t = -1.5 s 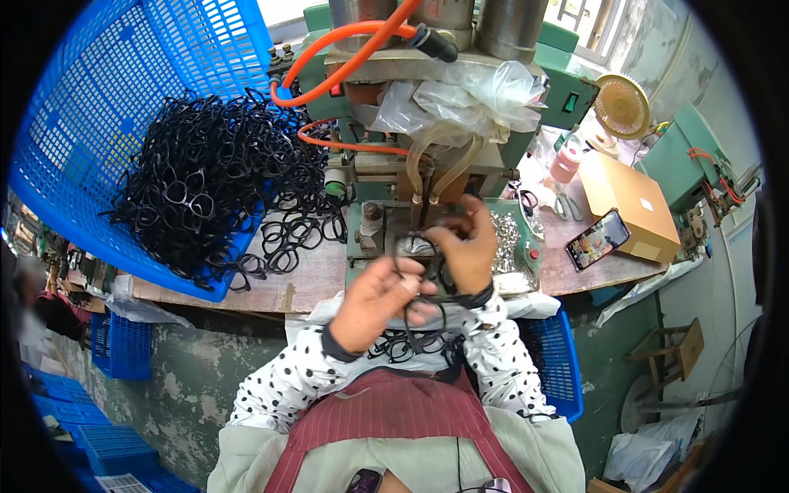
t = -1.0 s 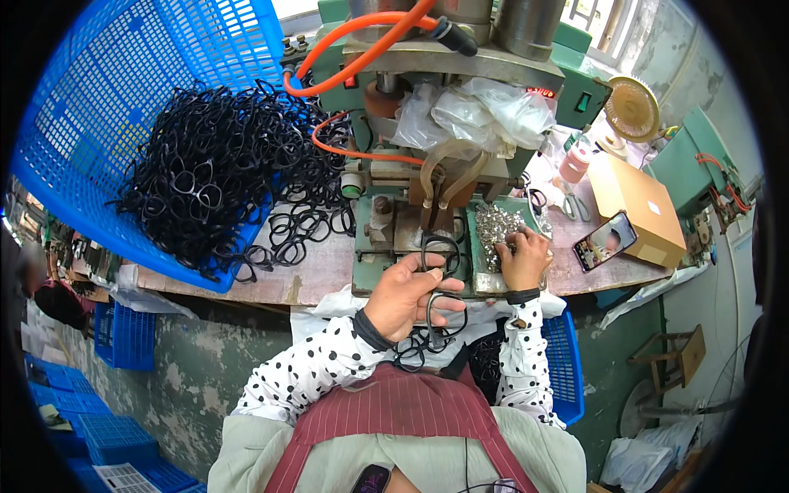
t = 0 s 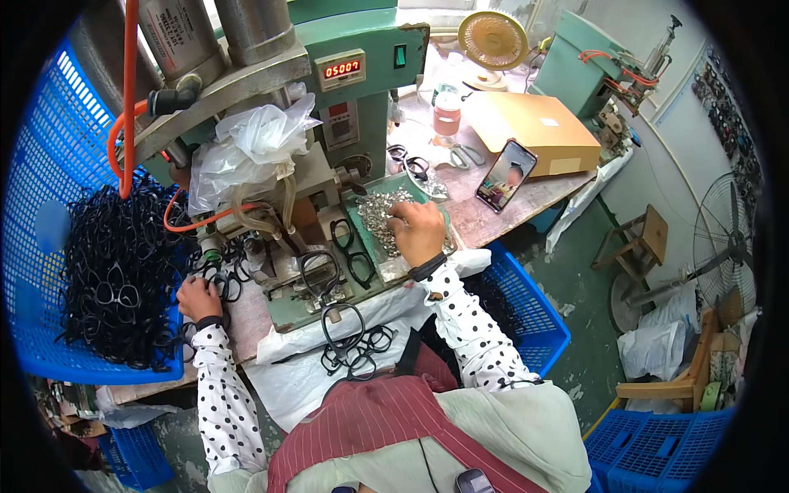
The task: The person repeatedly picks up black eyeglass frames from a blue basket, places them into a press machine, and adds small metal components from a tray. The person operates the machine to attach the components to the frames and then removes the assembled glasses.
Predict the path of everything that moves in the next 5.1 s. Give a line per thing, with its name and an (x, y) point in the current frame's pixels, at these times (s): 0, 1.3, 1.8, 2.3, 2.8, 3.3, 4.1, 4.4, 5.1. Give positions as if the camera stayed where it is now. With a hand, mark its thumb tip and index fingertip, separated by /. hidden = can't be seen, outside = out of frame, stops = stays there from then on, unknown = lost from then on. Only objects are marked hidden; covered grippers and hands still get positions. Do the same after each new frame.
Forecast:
black eyeglass frame: (197, 308) (340, 297) (340, 296) (340, 296) (340, 296) (340, 296) hidden hidden hidden
black eyeglass frame: hidden hidden hidden hidden (219, 290) (249, 276) (359, 288) stops
left hand: (209, 284)/(204, 281) (337, 308)/(347, 287) (333, 320)/(333, 298) (220, 323)/(213, 321) (219, 270)/(220, 269) (236, 278)/(226, 263) (336, 306)/(349, 287) (248, 332)/(249, 319) (216, 289)/(209, 286)
right hand: (391, 218)/(391, 215) (411, 214)/(421, 204) (410, 213)/(411, 210) (413, 213)/(413, 210) (336, 244)/(328, 233) (307, 244)/(323, 204) (415, 212)/(419, 213) (418, 213)/(418, 214) (404, 212)/(399, 205)

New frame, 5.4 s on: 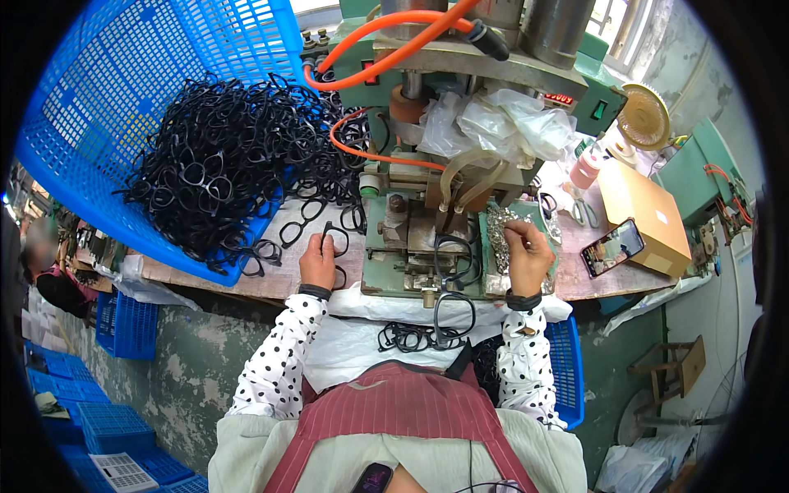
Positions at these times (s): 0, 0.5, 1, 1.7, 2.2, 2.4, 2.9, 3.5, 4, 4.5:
black eyeglass frame: (333, 256) (354, 179) (371, 190) (455, 284) (458, 283) (458, 283) (458, 283) (458, 283) hidden hidden
black eyeglass frame: hidden hidden hidden hidden hidden hidden hidden (322, 242) (310, 207) (366, 166)
left hand: (330, 238)/(328, 242) (359, 184)/(368, 184) (368, 190)/(378, 183) (447, 298)/(471, 286) (415, 292)/(433, 281) (371, 219)/(371, 200) (329, 235)/(333, 210) (326, 246)/(315, 238) (310, 212)/(310, 205) (363, 182)/(370, 174)
right hand: (510, 233)/(511, 225) (443, 232)/(464, 216) (442, 231)/(466, 217) (532, 244)/(539, 238) (522, 242)/(524, 241) (520, 243)/(522, 239) (534, 241)/(532, 237) (519, 243)/(522, 236) (458, 237)/(477, 217) (443, 228)/(471, 204)

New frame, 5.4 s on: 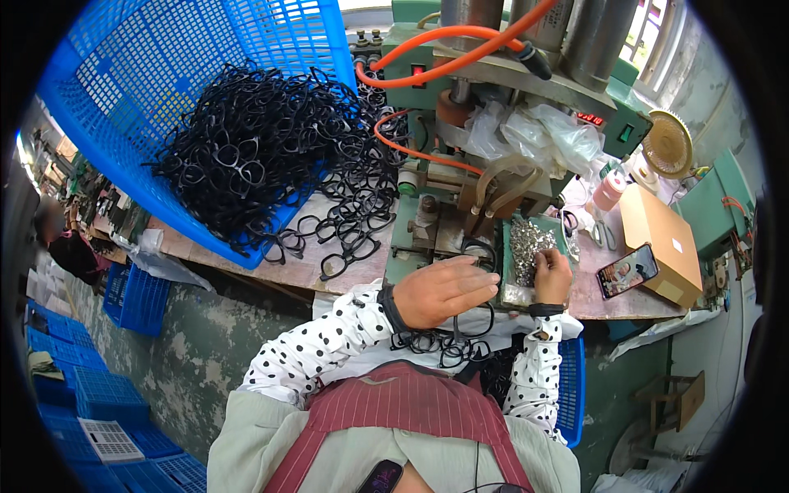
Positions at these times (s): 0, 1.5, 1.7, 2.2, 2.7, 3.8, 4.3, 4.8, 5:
black eyeglass frame: hidden (459, 263) (461, 287) (430, 231) (478, 288) (477, 294) (477, 294) hidden hidden
black eyeglass frame: hidden hidden hidden hidden hidden hidden (456, 276) (468, 298) (471, 291)
left hand: (465, 303)/(493, 290) (461, 297)/(487, 285) (456, 315)/(483, 305) (426, 240)/(435, 216) (468, 300)/(492, 287) (339, 190)/(335, 191) (465, 296)/(489, 282) (458, 310)/(491, 301) (464, 306)/(493, 296)
right hand: (537, 254)/(542, 257) (476, 239)/(497, 219) (469, 232)/(496, 213) (473, 230)/(499, 212) (535, 255)/(543, 249) (533, 244)/(534, 234) (479, 246)/(500, 226) (481, 234)/(505, 211) (548, 254)/(557, 247)

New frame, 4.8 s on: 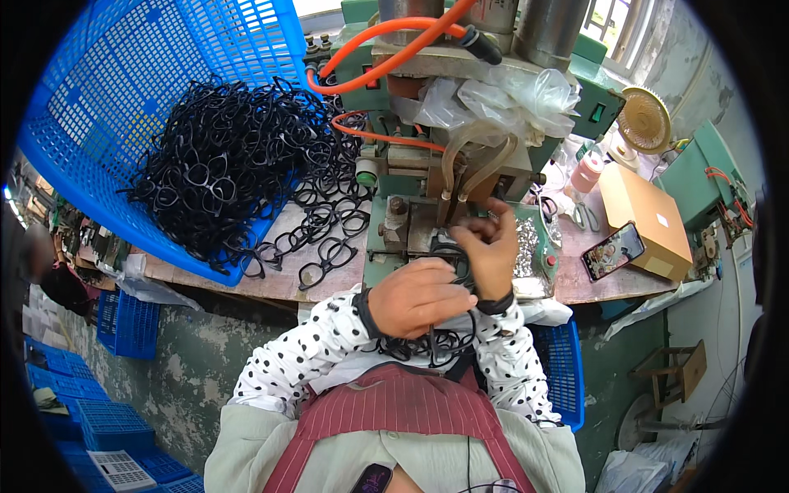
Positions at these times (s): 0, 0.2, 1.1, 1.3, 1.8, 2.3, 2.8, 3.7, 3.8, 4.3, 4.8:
black eyeglass frame: hidden hidden hidden (332, 220) (363, 236) (385, 210) (378, 174) (455, 289) stops
black eyeglass frame: hidden hidden hidden hidden hidden hidden hidden hidden hidden (317, 243) (338, 233)
left hand: (439, 310)/(472, 299) (445, 305)/(474, 293) (351, 214)/(346, 201) (345, 215)/(341, 209) (358, 235)/(352, 228) (375, 215)/(370, 206) (369, 186)/(369, 180) (445, 298)/(472, 289) (429, 302)/(450, 292) (325, 234)/(315, 238) (335, 225)/(329, 213)
right hand: (457, 230)/(481, 204) (531, 243)/(539, 234) (522, 245)/(524, 243) (523, 247)/(524, 242) (520, 238)/(521, 233) (480, 233)/(480, 228) (442, 227)/(462, 220) (527, 243)/(531, 247) (528, 246)/(532, 247) (529, 248)/(530, 243) (469, 240)/(472, 224)

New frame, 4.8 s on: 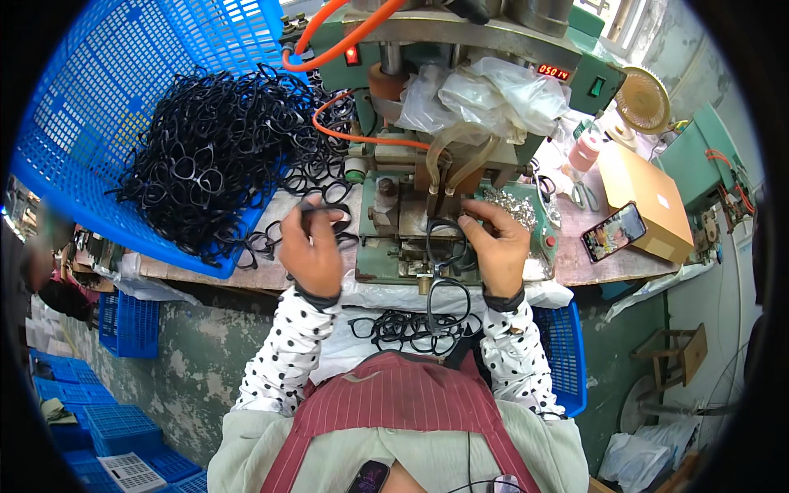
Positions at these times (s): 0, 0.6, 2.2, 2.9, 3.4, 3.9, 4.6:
black eyeglass frame: (324, 219) (428, 286) (553, 250) hidden hidden hidden hidden
black eyeglass frame: hidden hidden (355, 324) (344, 285) (451, 272) (464, 267) (447, 271)
black eyeglass frame: (315, 254) (315, 254) (315, 254) (315, 254) (315, 254) (315, 254) (298, 241)
left hand: (320, 211)/(314, 199) (445, 328)/(456, 303) (366, 335)/(359, 331) (350, 287)/(364, 271) (437, 284)/(468, 271) (444, 284)/(476, 267) (311, 241)/(310, 236)
right hand: (463, 221)/(465, 204) (434, 211)/(461, 181) (562, 265)/(546, 271) (536, 285)/(544, 277) (521, 223)/(524, 222) (533, 221)/(533, 218) (512, 224)/(511, 215)

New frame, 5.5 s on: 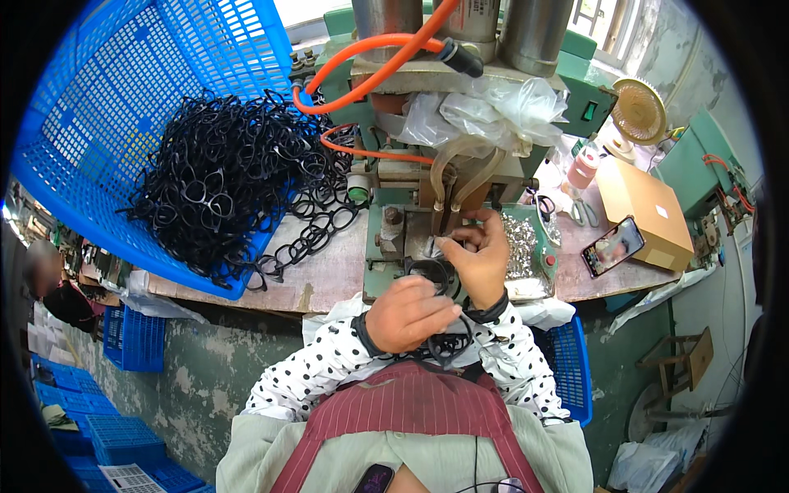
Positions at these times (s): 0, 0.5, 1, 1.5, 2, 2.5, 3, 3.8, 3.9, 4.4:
black eyeglass frame: (433, 296) (450, 295) (449, 295) (449, 295) (449, 295) hidden hidden hidden hidden hidden
black eyeglass frame: hidden (328, 228) (328, 228) (320, 234) (396, 267) (431, 294) (354, 188) (450, 296) stops
left hand: (440, 323)/(459, 308) (439, 311)/(468, 297) (419, 301)/(436, 286) (321, 246)/(322, 237) (406, 284)/(422, 272) (442, 323)/(458, 314) (355, 200)/(361, 185) (442, 306)/(468, 296) (441, 306)/(468, 297) (351, 247)/(353, 236)
right hand: (441, 239)/(463, 213) (520, 242)/(530, 232) (517, 246)/(520, 243) (525, 246)/(527, 240) (485, 239)/(488, 232) (439, 240)/(453, 221) (439, 240)/(462, 215) (511, 253)/(517, 250) (511, 250)/(517, 249) (523, 246)/(523, 243)

